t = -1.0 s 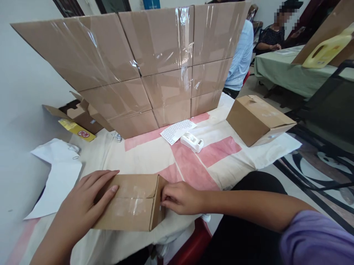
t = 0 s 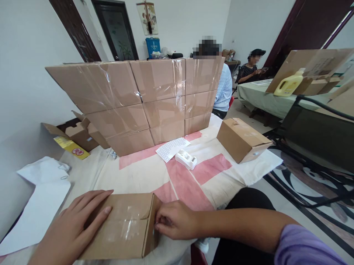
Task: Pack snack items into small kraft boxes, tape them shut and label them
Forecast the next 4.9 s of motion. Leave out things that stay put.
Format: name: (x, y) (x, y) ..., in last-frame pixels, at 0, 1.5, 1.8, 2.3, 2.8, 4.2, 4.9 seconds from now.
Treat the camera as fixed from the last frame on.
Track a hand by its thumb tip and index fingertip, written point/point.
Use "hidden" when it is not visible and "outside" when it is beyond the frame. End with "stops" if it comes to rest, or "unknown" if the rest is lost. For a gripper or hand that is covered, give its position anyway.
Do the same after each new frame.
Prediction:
small kraft box: (123, 225) (129, 216) (129, 206) (329, 171) (260, 156) (234, 134) (234, 134)
small kraft box: (76, 135) (76, 135) (76, 135) (76, 135) (76, 135) (74, 123) (30, 120)
yellow snack box: (72, 147) (72, 147) (72, 147) (72, 147) (72, 147) hidden (2, 167)
left hand: (106, 211)/(110, 194) (107, 207)/(112, 192) (92, 205)/(95, 189) (138, 204)/(138, 201) (138, 203)/(138, 201) unknown
right hand: (157, 231)/(157, 225) (152, 264)/(149, 199) (149, 246)/(149, 197) outside (275, 176)/(297, 170) (55, 131)/(72, 129) (16, 156)/(72, 161)

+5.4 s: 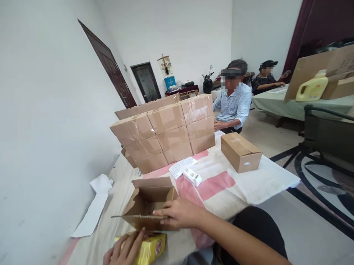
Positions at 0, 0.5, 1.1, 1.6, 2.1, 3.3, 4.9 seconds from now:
small kraft box: (150, 205) (157, 201) (152, 224) (158, 216) (156, 219) (153, 210) (148, 198)
yellow snack box: (91, 213) outside (144, 197) (160, 199) (156, 211) (154, 200) hidden
right hand: (161, 225)/(154, 214) (169, 241)/(160, 203) (164, 222)/(163, 202) (168, 211)/(169, 203) (167, 217)/(169, 201) (175, 190)/(176, 173) (196, 170)/(196, 175)

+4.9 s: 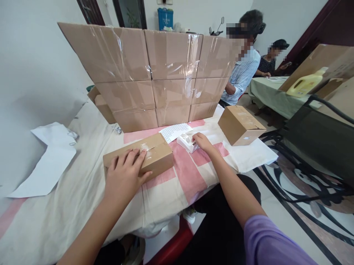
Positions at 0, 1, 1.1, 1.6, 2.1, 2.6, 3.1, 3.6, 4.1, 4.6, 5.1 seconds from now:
left hand: (148, 168)/(144, 152) (198, 148)/(187, 130) (198, 148)/(186, 130) (196, 148)/(184, 131) (192, 146)/(179, 132) (191, 146)/(178, 132) (191, 147)/(179, 131) (190, 146)/(179, 131) (188, 145)/(180, 132) (191, 143)/(180, 133) (191, 144)/(180, 133)
right hand: (194, 137)/(193, 142) (193, 140)/(194, 143) (195, 142)/(197, 145) (195, 142)/(199, 146) (197, 145)/(206, 143) (200, 148)/(206, 145) (197, 149)/(204, 147) (196, 146)/(198, 143) (199, 151)/(197, 149) (197, 150)/(197, 151) (195, 149)/(193, 151)

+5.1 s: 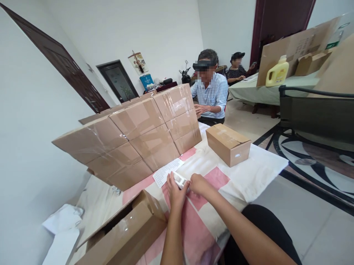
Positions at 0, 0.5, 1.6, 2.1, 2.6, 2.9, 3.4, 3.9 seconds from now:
right hand: (191, 186)/(190, 189) (191, 184)/(191, 187) (194, 192)/(190, 191) (193, 192)/(190, 190) (195, 191)/(191, 192) (194, 189)/(192, 193) (197, 185)/(194, 186) (190, 169)/(189, 169)

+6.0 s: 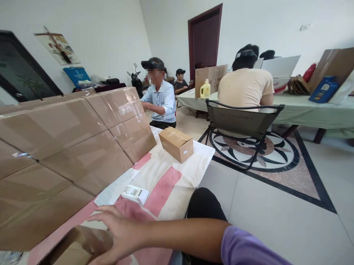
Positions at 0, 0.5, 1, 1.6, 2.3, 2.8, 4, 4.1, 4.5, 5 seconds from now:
small kraft box: (80, 249) outside outside outside outside outside outside outside outside outside
right hand: outside/(82, 221) outside/(87, 244) outside outside outside outside outside outside (106, 250)/(92, 229) (116, 193)/(110, 200)

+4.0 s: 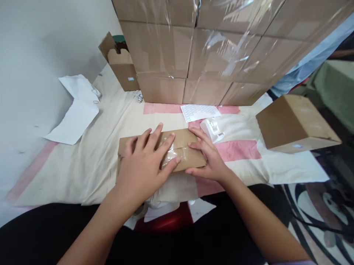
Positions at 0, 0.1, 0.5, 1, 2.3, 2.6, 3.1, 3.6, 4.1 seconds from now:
small kraft box: (160, 152) (161, 151) (164, 156) (156, 136) (143, 121) stops
white sheet of label stickers: (200, 113) (200, 113) (200, 113) (200, 113) (202, 143) (207, 147) (202, 145) stops
left hand: (175, 155)/(172, 133) (175, 157)/(174, 133) (168, 170)/(174, 150) (158, 148)/(159, 137) (191, 163)/(189, 145) (188, 161)/(191, 149) (188, 159)/(190, 150) (187, 157)/(187, 152) (187, 157)/(187, 155)
right hand: (184, 174)/(188, 147) (185, 173)/(188, 145) (209, 154)/(195, 127) (210, 118)/(198, 118) (198, 149)/(197, 151) (189, 157)/(189, 158) (188, 156)/(188, 157) (190, 154)/(189, 160) (189, 153)/(191, 164)

